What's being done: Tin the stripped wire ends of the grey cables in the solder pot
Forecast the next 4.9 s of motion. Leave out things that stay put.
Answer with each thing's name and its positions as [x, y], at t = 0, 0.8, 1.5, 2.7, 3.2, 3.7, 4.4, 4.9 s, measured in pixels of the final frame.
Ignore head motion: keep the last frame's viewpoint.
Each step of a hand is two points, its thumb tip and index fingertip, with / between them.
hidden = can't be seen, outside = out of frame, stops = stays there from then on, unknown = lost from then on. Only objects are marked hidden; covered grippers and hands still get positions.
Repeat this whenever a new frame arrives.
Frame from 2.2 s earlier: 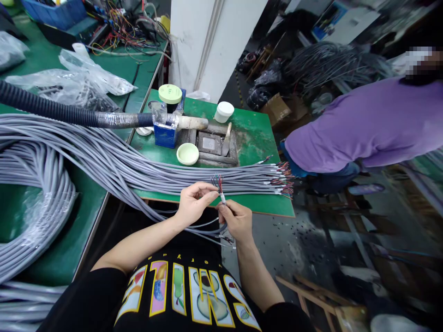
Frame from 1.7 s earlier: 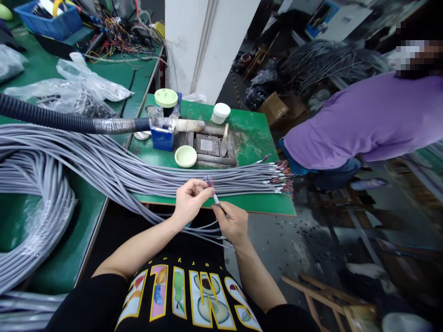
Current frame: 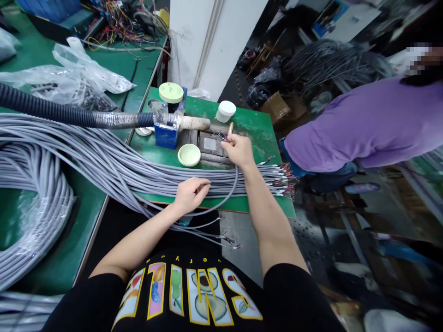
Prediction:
grey cable with stripped wire ends: [227, 197] [226, 189] [228, 223] [226, 234] [224, 235] [225, 233] [224, 231] [226, 229]
left hand: [209, 185]/[211, 184] [209, 188]/[213, 187] [213, 183]/[213, 177] [226, 187]/[219, 189] [227, 188]/[220, 186] [221, 187]/[218, 185] [222, 187]/[217, 188] [215, 187]/[217, 192]
right hand: [222, 143]/[225, 148] [216, 144]/[216, 144] [216, 182]/[215, 163] [223, 191]/[222, 199] [217, 196]/[218, 200] [218, 196]/[219, 199] [223, 190]/[223, 193] [224, 189]/[224, 195]

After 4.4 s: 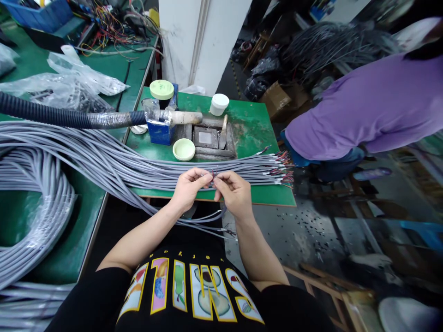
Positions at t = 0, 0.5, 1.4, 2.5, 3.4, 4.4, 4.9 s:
grey cable with stripped wire ends: [217, 218] [219, 216] [216, 217] [215, 211] [217, 178] [227, 164] [227, 165]
left hand: [213, 176]/[209, 177] [205, 175]/[209, 181] [211, 176]/[206, 178] [214, 180]/[208, 182] [205, 179]/[199, 183] stops
right hand: [215, 179]/[215, 182] [215, 178]/[217, 184] [208, 181]/[211, 186] [214, 173]/[214, 178] [187, 151]/[188, 151] [206, 141]/[212, 137] [204, 143]/[210, 140]

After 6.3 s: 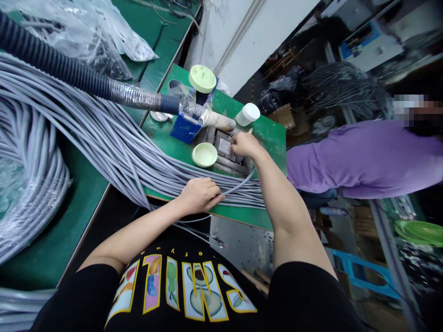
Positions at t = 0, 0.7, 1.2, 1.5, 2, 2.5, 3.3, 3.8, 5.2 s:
grey cable with stripped wire ends: [244, 182] [265, 221] [282, 250] [280, 256] [281, 258] [278, 262] [261, 239] [234, 270] [238, 274]
left hand: [225, 197]/[216, 196] [225, 196]/[217, 196] [228, 195]/[217, 196] [228, 196]/[218, 196] [228, 196]/[219, 197] [229, 197]/[220, 198] [230, 236]/[227, 233] [265, 228]/[253, 222] [254, 224]/[256, 222]
right hand: [233, 147]/[232, 146] [281, 178]/[281, 183] [317, 219]/[316, 206] [313, 229]/[322, 216] [301, 236]/[317, 223] [322, 252]/[328, 235] [305, 239]/[292, 228] [256, 240]/[241, 238] [253, 229]/[239, 233]

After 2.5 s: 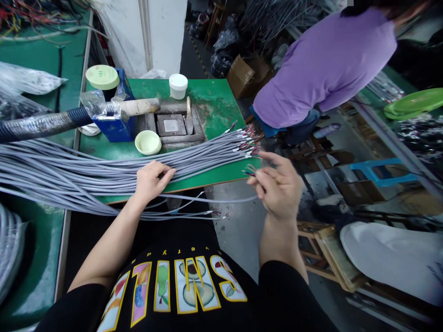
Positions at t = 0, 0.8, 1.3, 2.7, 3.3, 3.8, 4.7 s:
grey cable with stripped wire ends: [232, 201] [222, 190] [197, 227] [194, 228] [192, 228] [194, 230] [177, 201]
left hand: [174, 170]/[171, 175] [198, 202]/[194, 201] [197, 178]/[194, 179] [190, 180]/[192, 178] [184, 178]/[183, 182] [183, 188]/[185, 188] [174, 168]/[174, 173]
right hand: [257, 173]/[259, 156] [252, 170]/[244, 167] [205, 193]/[199, 198] [197, 185]/[193, 195] [191, 192]/[187, 202] [189, 194]/[187, 204] [181, 171]/[177, 172]

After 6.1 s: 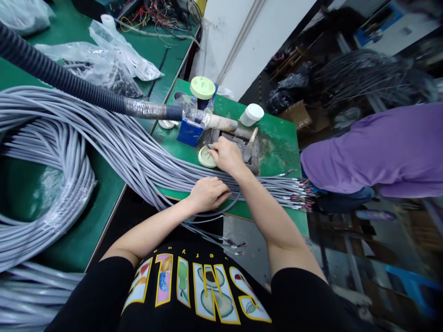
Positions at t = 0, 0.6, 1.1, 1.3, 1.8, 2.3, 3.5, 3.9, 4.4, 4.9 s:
grey cable with stripped wire ends: [231, 205] [240, 199] [240, 198] [240, 198] [248, 206] [241, 231] [224, 235] [232, 239] [228, 234] [223, 231]
left hand: [231, 193]/[226, 192] [229, 192]/[226, 193] [230, 192]/[227, 193] [230, 192]/[227, 193] [235, 190]/[233, 188] [246, 187]/[236, 191] [254, 217]/[251, 215] [252, 212]/[248, 212] [250, 206]/[241, 206] [246, 203]/[238, 203]
right hand: [210, 150]/[211, 154] [240, 144]/[241, 147] [238, 144]/[239, 146] [237, 145]/[238, 147] [253, 154]/[256, 166] [246, 201]/[243, 198] unknown

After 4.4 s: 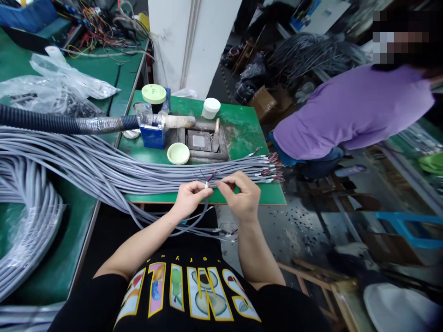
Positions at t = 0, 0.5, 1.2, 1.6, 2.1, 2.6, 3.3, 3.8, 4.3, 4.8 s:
grey cable with stripped wire ends: [199, 219] [197, 219] [200, 220] [203, 225] [201, 221] [204, 225] [207, 229] [230, 181] [206, 183] [200, 182]
left hand: [214, 189]/[209, 192] [210, 187]/[207, 190] [213, 190]/[210, 192] [209, 191]/[213, 195] [214, 192]/[212, 197] [211, 191]/[214, 194] [198, 173]/[205, 172] [222, 215]/[225, 210] [208, 193]/[210, 190] [206, 192]/[210, 189]
right hand: [219, 180]/[220, 185] [230, 181]/[223, 187] [224, 176]/[223, 179] [205, 178]/[205, 174] [206, 175]/[207, 177] [214, 170]/[213, 167] [205, 196]/[196, 191] [209, 130]/[203, 130] [174, 138]/[172, 140] [165, 141]/[167, 144]

